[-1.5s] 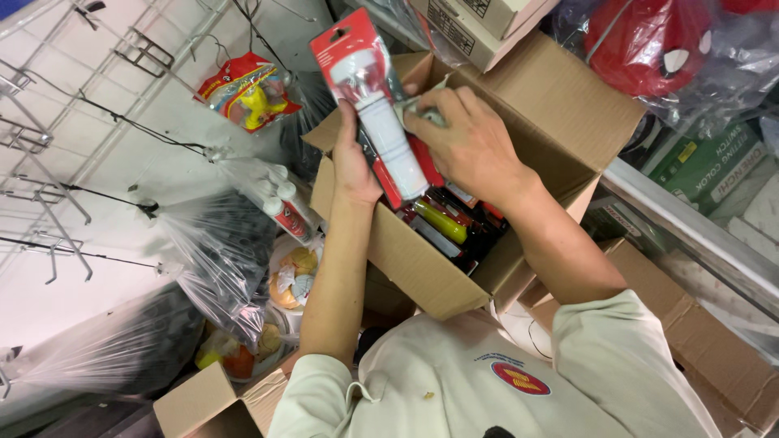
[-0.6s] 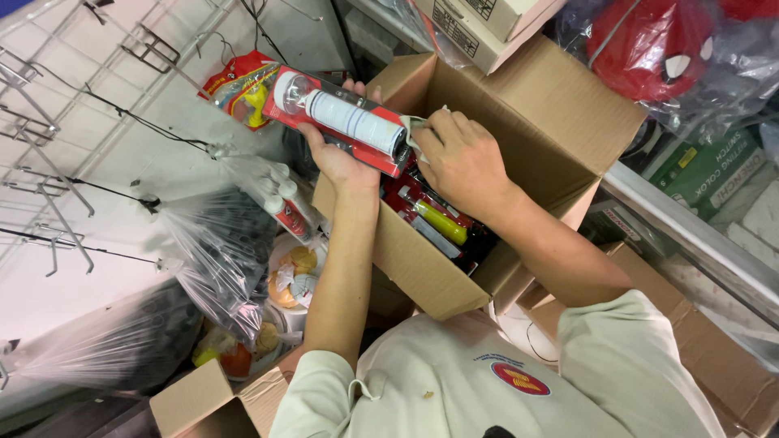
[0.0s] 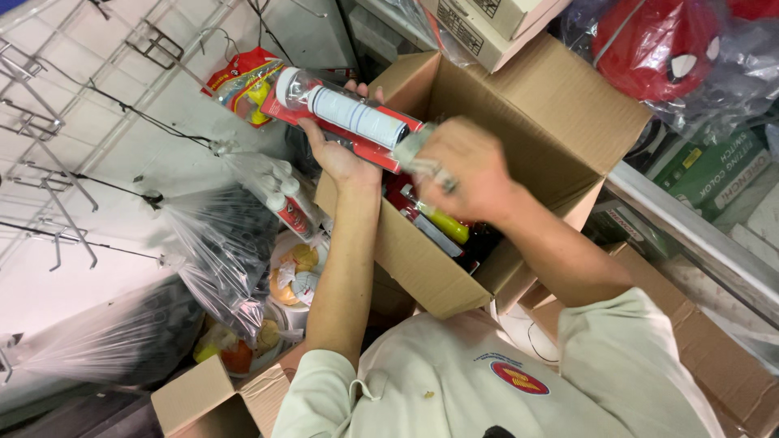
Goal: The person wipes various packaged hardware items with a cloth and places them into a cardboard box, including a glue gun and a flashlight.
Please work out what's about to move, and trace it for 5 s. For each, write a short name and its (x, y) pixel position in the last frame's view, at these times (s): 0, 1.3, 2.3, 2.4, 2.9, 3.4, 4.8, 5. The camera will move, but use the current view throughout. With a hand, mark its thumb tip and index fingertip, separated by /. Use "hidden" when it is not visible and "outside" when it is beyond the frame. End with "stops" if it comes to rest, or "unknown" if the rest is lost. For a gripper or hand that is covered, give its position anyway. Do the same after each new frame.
white flashlight in red blister pack: (347, 118) (347, 97) (412, 119) (411, 123) (428, 121) (385, 72) (341, 75) (338, 70)
pale green wiping cloth: (420, 158) (449, 171) (433, 34) (429, 47) (448, 50) (429, 186) (461, 100) (463, 116)
left hand: (298, 120)/(331, 85) (341, 105)/(350, 86) (391, 104)/(404, 76) (380, 99)/(403, 80) (389, 91)/(424, 72) (334, 58)/(389, 38) (291, 81)/(322, 48) (288, 75)/(321, 44)
right hand: (421, 172)/(420, 164) (412, 146)/(420, 128) (422, 114)/(412, 54) (428, 118)/(403, 72) (434, 114)/(428, 64) (435, 184)/(421, 179) (471, 116)/(462, 89) (444, 137)/(454, 88)

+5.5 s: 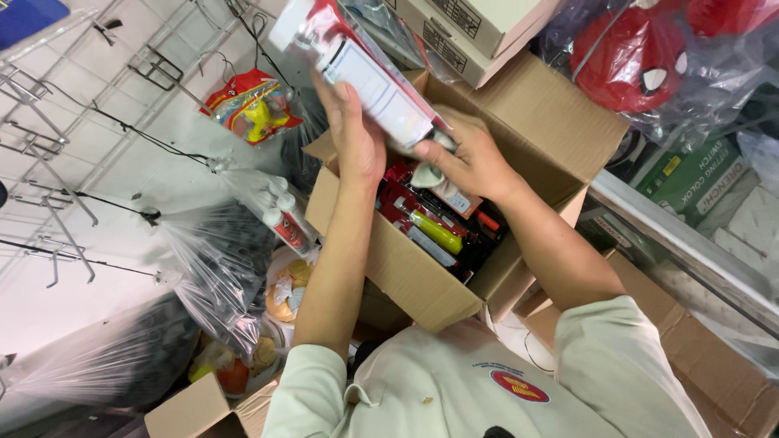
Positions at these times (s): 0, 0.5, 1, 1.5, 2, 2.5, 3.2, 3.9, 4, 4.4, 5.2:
white flashlight in red blister pack: (368, 83) (391, 73) (454, 113) (464, 128) (467, 136) (466, 136) (436, 108) (385, 104) (383, 103) (408, 117) (334, 117)
pale green wiping cloth: (431, 170) (505, 100) (485, 75) (516, 77) (543, 91) (522, 83) (526, 96) (437, 145) (436, 144) (454, 106) (447, 136)
left hand: (337, 92)/(326, 49) (413, 113)/(383, 80) (452, 155)/(431, 120) (456, 174)/(438, 135) (456, 180)/(440, 143) (456, 178)/(442, 143) (444, 153)/(416, 115) (412, 130)/(383, 88) (399, 128)/(385, 88) (385, 119)/(395, 86) (293, 131)/(323, 91)
right hand: (420, 149)/(413, 117) (497, 92)/(517, 64) (487, 105)/(481, 79) (497, 91)/(513, 61) (575, 73)/(562, 53) (515, 65)/(528, 45) (554, 63)/(558, 58) (432, 136)/(430, 118) (429, 139)/(427, 119) (444, 124)/(458, 97) (450, 135)/(445, 115)

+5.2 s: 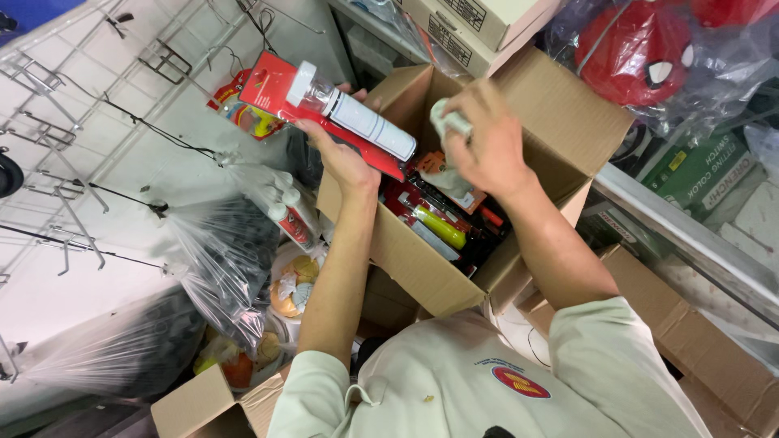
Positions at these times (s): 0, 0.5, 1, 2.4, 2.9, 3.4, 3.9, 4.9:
white flashlight in red blister pack: (338, 114) (342, 119) (336, 125) (390, 63) outside outside outside hidden
pale green wiping cloth: (450, 131) (419, 153) (415, 154) (443, 133) (389, 111) outside outside (406, 99)
left hand: (297, 128)/(327, 89) (296, 124)/(331, 87) (282, 139)/(317, 96) (396, 141)/(368, 113) (334, 121)/(286, 79) outside (169, 3)/outside (396, 113)/(389, 83)
right hand: (453, 131)/(448, 110) (421, 162)/(415, 144) (412, 165)/(411, 144) (409, 148)/(438, 80) (339, 118)/outside outside outside (402, 165)/(405, 84)

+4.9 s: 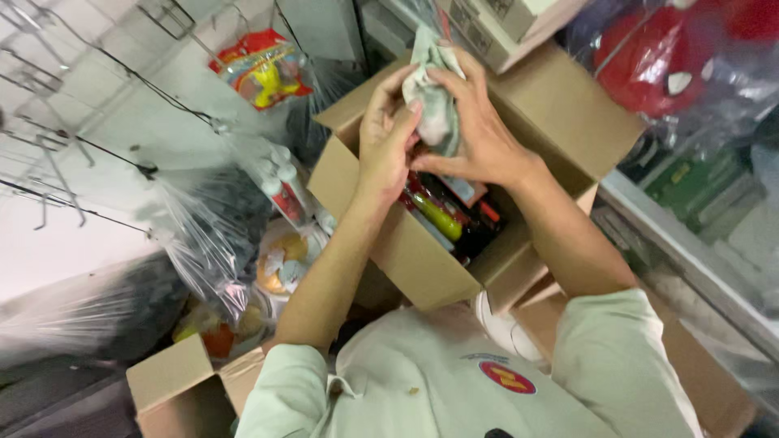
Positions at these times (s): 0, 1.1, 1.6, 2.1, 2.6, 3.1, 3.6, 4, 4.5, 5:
yellow flashlight in red blister pack: (436, 215) (436, 215) (435, 219) (452, 177) (441, 124) (431, 130) (451, 136) (457, 127) (449, 135) (432, 154)
pale green wiping cloth: (432, 91) (472, 205) (457, 215) (477, 179) (492, 171) (451, 90) (545, 83) (494, 122) (479, 117) (455, 114)
left hand: (418, 104)/(415, 72) (418, 140)/(414, 121) (422, 141)/(413, 121) (421, 112)/(389, 80) (427, 110)/(458, 82) (422, 113)/(439, 88) (453, 139)/(448, 82) (469, 150)/(459, 91) (463, 167)/(446, 98) (434, 145)/(428, 93)
right hand: (419, 160)/(435, 75) (460, 212)/(440, 196) (452, 222)/(448, 210) (479, 183)/(480, 174) (486, 155)/(487, 138) (452, 125)/(449, 93) (570, 73)/(560, 64) (492, 110)/(491, 85) (464, 121)/(468, 98) (455, 131)/(450, 116)

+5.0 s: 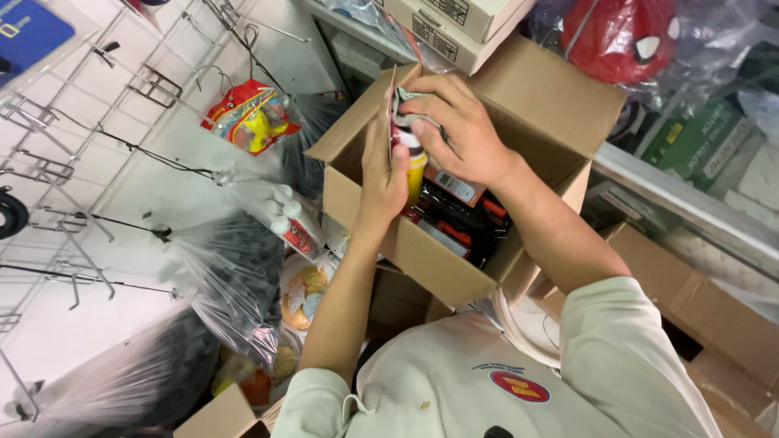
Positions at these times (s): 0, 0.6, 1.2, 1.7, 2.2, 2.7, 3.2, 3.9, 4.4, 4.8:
yellow flashlight in red blister pack: (408, 152) (415, 146) (398, 142) (374, 140) (345, 136) (350, 147) (330, 143) (333, 144) (355, 141) (366, 134)
pale green wiping cloth: (414, 109) (430, 126) (427, 127) (372, 122) (397, 163) (412, 114) (401, 155) (416, 179) (388, 139) (455, 89)
left hand: (402, 144)/(386, 97) (419, 152)/(402, 103) (373, 142)/(391, 107) (333, 136)/(353, 103) (308, 157)/(321, 120) (298, 161)/(335, 112) (282, 168)/(301, 121) (276, 172)/(311, 115) (294, 146)/(339, 93) (310, 134)/(363, 90)
right hand: (418, 126)/(409, 112) (435, 120)/(431, 112) (429, 97)/(405, 98) (383, 161)/(370, 130) (410, 182)/(403, 172) (429, 133)/(409, 108) (420, 178)/(405, 170) (430, 192)/(414, 179) (403, 154)/(388, 128) (469, 92)/(465, 70)

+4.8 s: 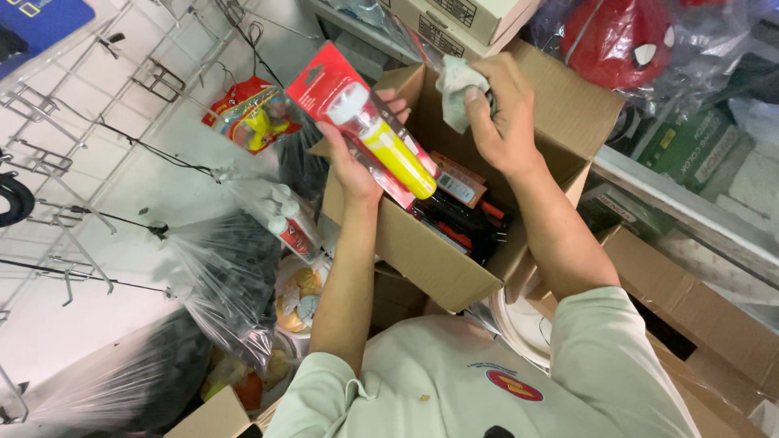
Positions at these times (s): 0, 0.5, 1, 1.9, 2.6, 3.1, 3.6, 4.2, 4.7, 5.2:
yellow flashlight in red blister pack: (371, 131) (426, 155) (381, 124) (374, 123) (365, 82) (370, 92) (407, 121) (402, 122) (372, 119) (358, 117)
pale green wiping cloth: (460, 90) (452, 69) (464, 138) (435, 152) (435, 122) (439, 128) (509, 61) (440, 112) (402, 165) (397, 138)
left hand: (316, 128)/(370, 89) (400, 125)/(430, 116) (320, 104)/(382, 78) (318, 109)/(381, 81) (302, 62)/(367, 27) (411, 114)/(355, 81) (402, 149)/(400, 103) (382, 130)/(406, 108) (352, 123)/(387, 108) (334, 121)/(371, 102)
right hand: (473, 93)/(470, 72) (453, 105)/(434, 89) (453, 110)/(462, 116) (423, 123)/(425, 133) (420, 116)/(427, 112) (425, 121)/(439, 118) (521, 60)/(547, 24) (443, 123)/(435, 94) (423, 184)/(397, 169) (420, 160)/(395, 144)

